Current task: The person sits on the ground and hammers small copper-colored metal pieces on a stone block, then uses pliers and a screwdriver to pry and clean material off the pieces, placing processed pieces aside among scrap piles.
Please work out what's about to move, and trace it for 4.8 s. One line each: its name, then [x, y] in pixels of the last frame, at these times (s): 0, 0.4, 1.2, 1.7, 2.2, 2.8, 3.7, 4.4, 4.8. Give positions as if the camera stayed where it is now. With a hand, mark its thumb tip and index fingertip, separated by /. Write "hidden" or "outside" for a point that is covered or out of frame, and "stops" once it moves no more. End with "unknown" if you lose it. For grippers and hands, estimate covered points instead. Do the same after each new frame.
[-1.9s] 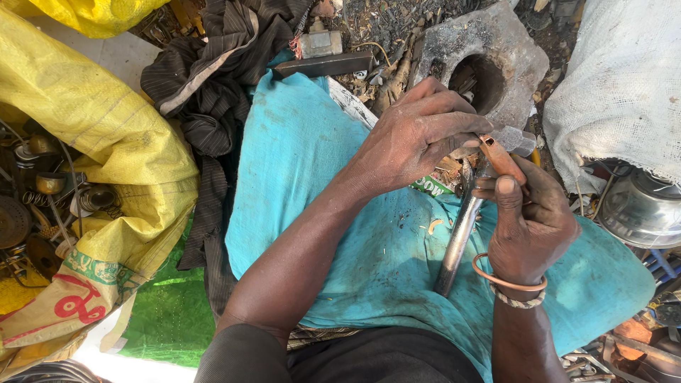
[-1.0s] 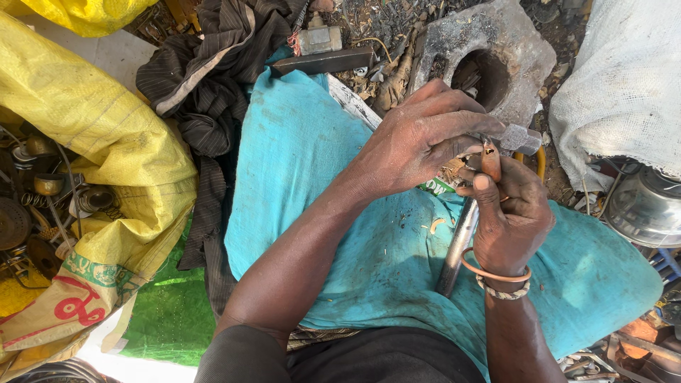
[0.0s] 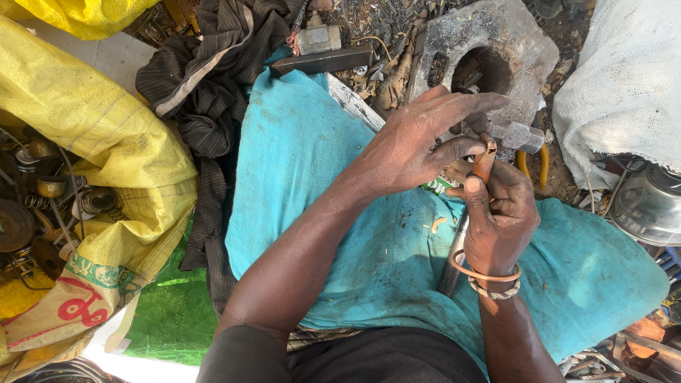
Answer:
small copper tube piece: [484, 160] [485, 150] [450, 106] [451, 113] [453, 128] [455, 124] [460, 125] stops
steel-handled hammer: [465, 221] [465, 221] [477, 209] [478, 210] [532, 232] [502, 217] [509, 222] [582, 235] [539, 224]
left hand: [476, 154]/[498, 98] [474, 156]/[497, 101] [425, 109]/[420, 95] [424, 115]/[427, 96] [422, 125]/[423, 106] [425, 117]/[431, 106] [423, 113]/[423, 110] [423, 118]/[423, 112] [424, 121]/[419, 113]
right hand: [473, 179]/[486, 160] [482, 178]/[486, 158] [480, 196]/[489, 184] [470, 192]/[456, 192] [508, 220]/[506, 211] [470, 222]/[500, 185] [486, 213]/[510, 180] [530, 240]/[555, 210] [506, 231]/[531, 194]

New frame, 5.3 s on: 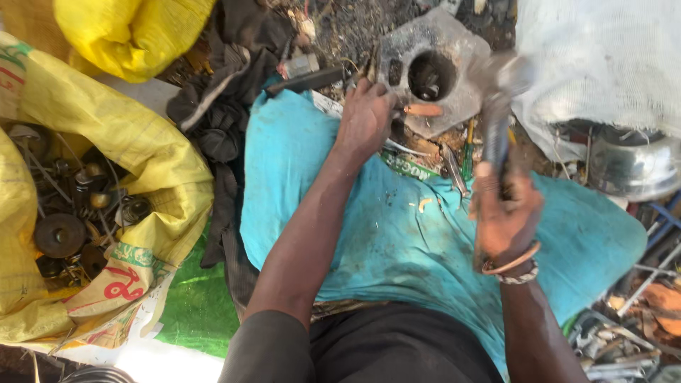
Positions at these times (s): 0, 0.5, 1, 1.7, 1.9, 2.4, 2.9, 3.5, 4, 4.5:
steel-handled hammer: [495, 144] [486, 172] [487, 183] [478, 186] [480, 185] [483, 184] [482, 184] [486, 182] [633, 200] [584, 179]
dark steel chisel: [305, 81] [305, 81] [305, 81] [326, 29] [358, 3] [424, 40] [431, 39] [458, 69] [459, 73] [457, 78]
left hand: [389, 110]/[392, 102] [395, 114]/[395, 102] [364, 63]/[357, 64] [319, 40]/[302, 13] outside [435, 28]/[446, 21] [449, 46]/[460, 31] [477, 88]/[481, 47] [471, 102]/[479, 62] [472, 103]/[482, 61]
right hand: [485, 168]/[499, 143] [479, 174]/[477, 166] [500, 171]/[487, 166] [489, 172]/[478, 169] [492, 171]/[479, 166] [494, 172]/[486, 171] [493, 171]/[487, 172] [496, 169]/[488, 171] [649, 174]/[630, 155] unknown

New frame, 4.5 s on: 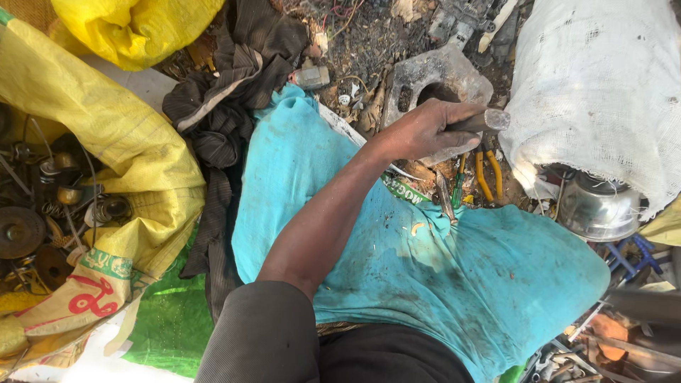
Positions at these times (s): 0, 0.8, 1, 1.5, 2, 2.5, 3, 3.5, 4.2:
steel-handled hammer: [593, 239] [529, 205] [553, 216] [597, 236] [483, 210] [450, 214] [466, 211] [483, 209] [454, 200]
dark steel chisel: [473, 122] [464, 130] [475, 130] [463, 125] [459, 110] [454, 85] [479, 100] [472, 87] [465, 86]
left hand: [478, 144]/[490, 105] [472, 140]/[486, 108] [471, 143]/[487, 109] [477, 138]/[487, 118] [472, 130]/[463, 121] [460, 107]/[468, 92] [476, 135]/[478, 116] [465, 122]/[461, 113] [459, 121]/[465, 113]

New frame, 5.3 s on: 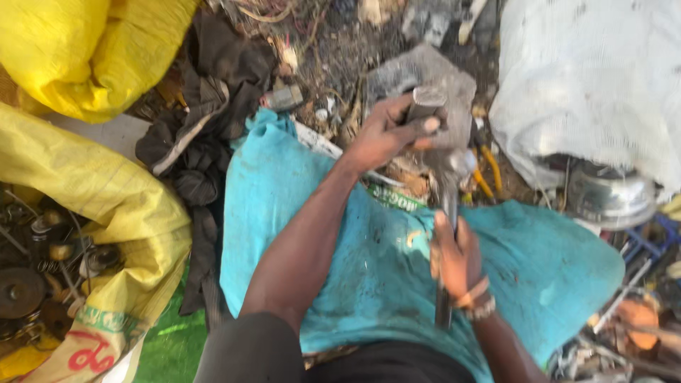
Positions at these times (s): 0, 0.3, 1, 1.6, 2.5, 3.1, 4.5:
small copper tube piece: [420, 144] [420, 144] [410, 185] [412, 147] stops
steel-handled hammer: [447, 223] [436, 252] [422, 256] [422, 256] [465, 213] [448, 219] [449, 261]
dark steel chisel: [421, 113] [401, 103] [429, 130] [410, 103] [407, 105] [433, 127] [370, 96]
left hand: [435, 124]/[443, 111] [424, 104]/[422, 113] [463, 153]/[438, 161] [453, 108]/[439, 119] [443, 106]/[443, 94] [467, 131]/[455, 134] [407, 88]/[395, 105]
right hand: [439, 215]/[437, 234] [437, 231]/[423, 249] [398, 189]/[401, 191] [425, 197]/[445, 197] [453, 210]/[492, 175] [435, 211]/[463, 176] [443, 243]/[453, 220]

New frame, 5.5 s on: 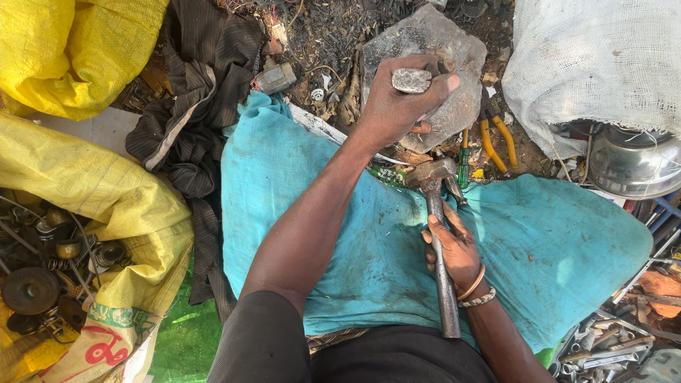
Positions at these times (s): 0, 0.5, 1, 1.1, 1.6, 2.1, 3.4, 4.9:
steel-handled hammer: [439, 239] [438, 239] [486, 239] [542, 227] [603, 204] [546, 191] [577, 226] [467, 233]
dark steel chisel: [411, 85] [418, 89] [446, 92] [455, 96] [459, 95] [464, 97] [466, 123] [290, 59]
left hand: [454, 84]/[441, 96] [463, 88]/[452, 88] [485, 110]/[476, 102] [488, 116]/[480, 90] [497, 118]/[486, 95] [500, 115]/[497, 100] [498, 141]/[506, 113] [316, 38]/[297, 38]
right hand: [432, 219]/[435, 199] [432, 219]/[435, 199] [484, 226]/[504, 191] [530, 229]/[568, 188] [565, 224]/[627, 156] [527, 197]/[556, 157] [534, 239]/[555, 242] [475, 292]/[478, 255]

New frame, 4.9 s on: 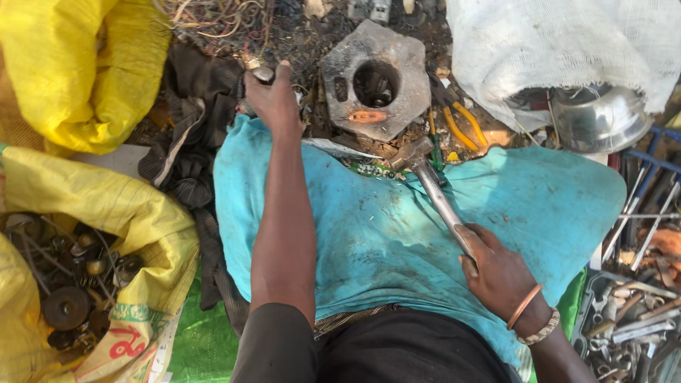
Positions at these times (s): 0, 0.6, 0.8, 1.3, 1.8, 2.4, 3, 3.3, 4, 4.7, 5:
small copper tube piece: [368, 116] [368, 116] [369, 117] [367, 108] [366, 114] [371, 117] [367, 108] [348, 75] [355, 59] [358, 97] [380, 89]
green and yellow screwdriver: [435, 146] [435, 146] [436, 136] [460, 125] [410, 147] [417, 126] [415, 149] [399, 140] [408, 134] [429, 142] [433, 144]
left hand: [282, 61]/[268, 64] [339, 101]/[331, 90] [358, 131]/[351, 108] [354, 115]/[353, 96] [352, 123]/[351, 105] [354, 122]/[353, 113] [363, 115]/[359, 101] [332, 61]/[359, 68] [365, 63]/[360, 56] [351, 73]/[346, 78] [364, 76]/[366, 74]
right hand: [462, 259]/[459, 224] [434, 151]/[449, 138] [437, 157]/[453, 142] [469, 157]/[477, 144] [430, 174]/[435, 160] [441, 150]/[443, 138] [435, 179]/[435, 161] [426, 171]/[418, 166] [433, 162]/[422, 164] [450, 174]/[436, 174] [451, 174]/[439, 174]

